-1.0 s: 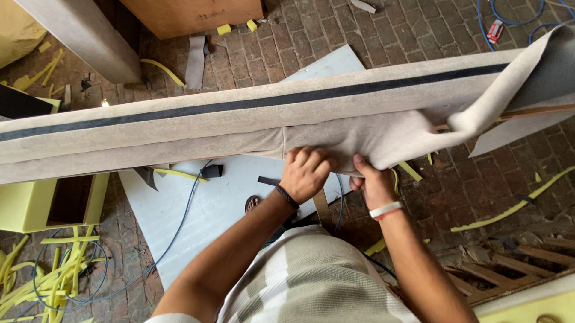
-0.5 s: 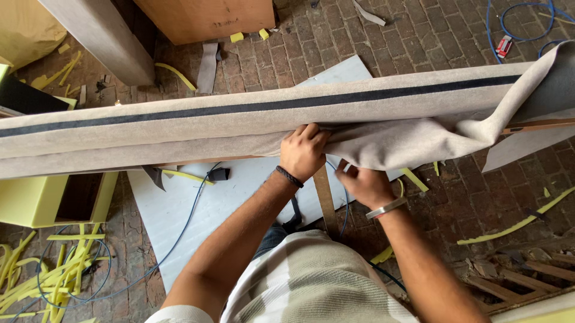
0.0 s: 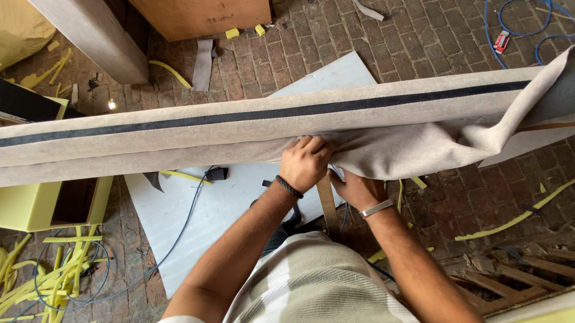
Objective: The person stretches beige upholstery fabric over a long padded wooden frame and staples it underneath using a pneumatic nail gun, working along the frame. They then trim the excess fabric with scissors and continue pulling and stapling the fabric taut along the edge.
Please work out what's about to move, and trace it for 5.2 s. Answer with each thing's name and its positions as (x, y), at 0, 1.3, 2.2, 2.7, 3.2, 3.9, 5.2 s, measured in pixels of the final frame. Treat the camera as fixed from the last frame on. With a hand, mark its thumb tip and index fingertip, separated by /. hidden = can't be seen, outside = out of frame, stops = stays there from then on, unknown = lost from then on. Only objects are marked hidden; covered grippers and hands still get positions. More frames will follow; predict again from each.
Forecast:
beige upholstery fabric: (382, 148) (383, 98) (384, 111) (362, 118) (396, 134) (434, 137) (425, 138)
blue pneumatic nail gun: hidden hidden hidden outside outside (405, 177) (384, 174)
left hand: (323, 153)/(333, 142) (310, 99)/(322, 59) (320, 119)/(342, 64) (318, 133)/(340, 82) (335, 137)/(352, 91) (357, 143)/(374, 101) (353, 145)/(378, 98)
right hand: (330, 170)/(333, 158) (343, 116)/(328, 102) (404, 196)/(410, 187) outside outside (385, 184)/(389, 193) (372, 182)/(373, 185)

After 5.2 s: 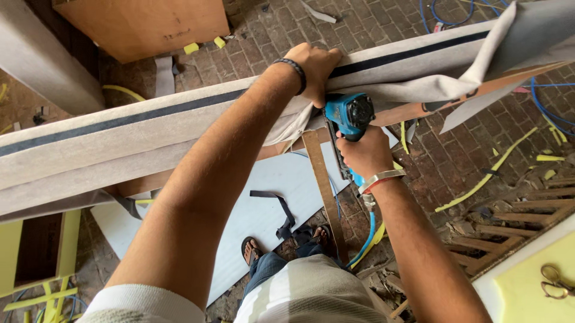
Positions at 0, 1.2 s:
beige upholstery fabric: (377, 90) (355, 117)
blue pneumatic nail gun: (349, 127) (373, 146)
left hand: (317, 108)/(331, 62) (322, 149)/(321, 145)
right hand: (339, 138)/(340, 142) (354, 152)/(359, 142)

